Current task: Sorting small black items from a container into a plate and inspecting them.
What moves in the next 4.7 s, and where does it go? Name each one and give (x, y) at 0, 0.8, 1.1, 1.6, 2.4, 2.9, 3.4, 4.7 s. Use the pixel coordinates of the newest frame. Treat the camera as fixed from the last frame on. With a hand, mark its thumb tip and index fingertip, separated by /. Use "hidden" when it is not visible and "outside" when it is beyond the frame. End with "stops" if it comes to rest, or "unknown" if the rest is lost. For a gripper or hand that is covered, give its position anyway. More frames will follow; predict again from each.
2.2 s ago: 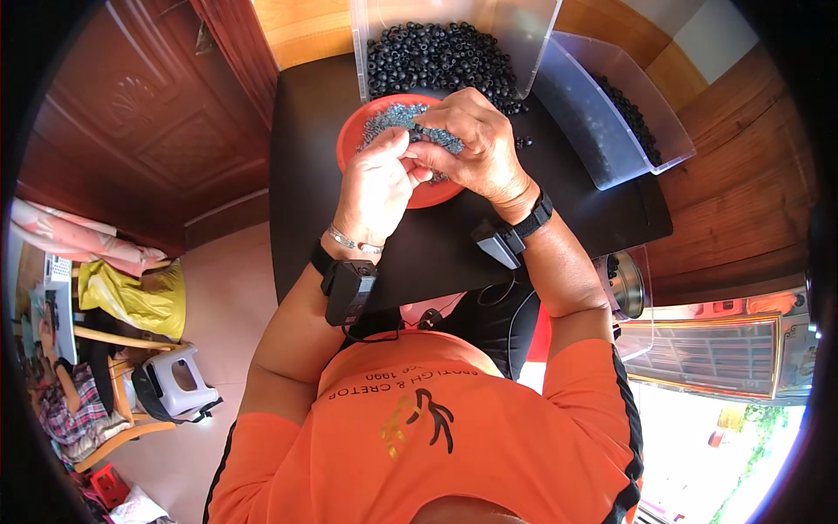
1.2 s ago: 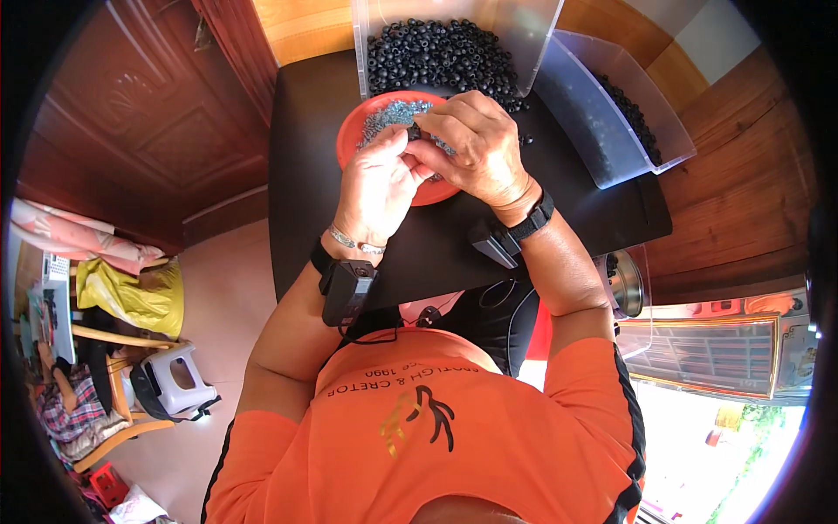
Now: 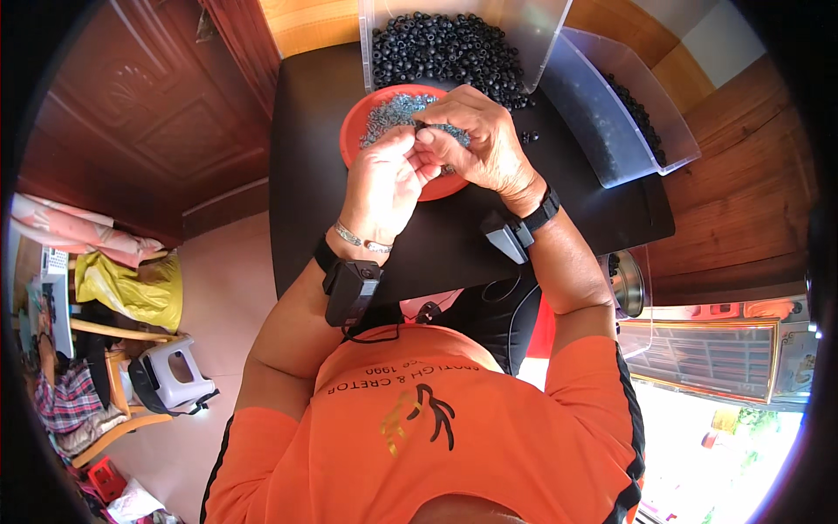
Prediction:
large clear plastic bin of black parts: (457, 37) (457, 37) (457, 37) (457, 37) (457, 37) (459, 19) (461, 32) (461, 32)
left hand: (402, 127)/(419, 130) (390, 127)/(408, 125) (402, 129)/(416, 128) (444, 138)/(464, 149) (324, 83)/(325, 85) (366, 68)/(369, 69) (340, 72)/(353, 80) (423, 117)/(443, 126)
right hand: (423, 141)/(424, 118) (409, 150)/(411, 121) (422, 148)/(430, 124) (464, 161)/(477, 141) (578, 90)/(581, 67) (525, 65)/(543, 55) (489, 86)/(499, 62) (462, 123)/(464, 102)

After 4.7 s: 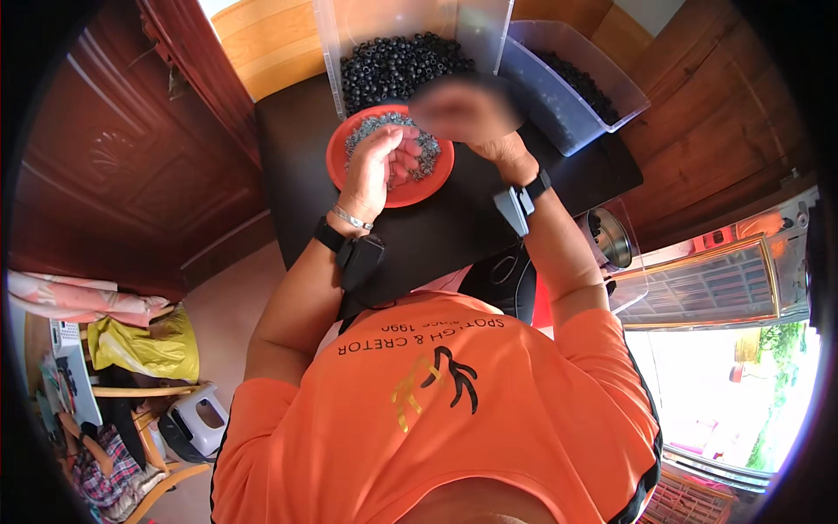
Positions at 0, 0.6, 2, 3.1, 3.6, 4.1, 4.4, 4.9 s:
small black plastic cap: hidden (412, 138) (397, 130) (388, 122) (406, 130) (412, 137) (402, 133) (386, 126)
left hand: (394, 132)/(413, 136) (398, 132)/(418, 129) (383, 127)/(404, 123) (375, 120)/(388, 124) (396, 129)/(410, 128) (402, 133)/(413, 136) (386, 127)/(405, 124) (372, 124)/(385, 125)
right hand: (428, 129)/(427, 111) (419, 152)/(419, 131) (408, 136)/(391, 122) (422, 122)/(413, 118) (418, 127)/(410, 123) (424, 134)/(417, 125) (411, 149)/(403, 127) (495, 103)/(494, 98)

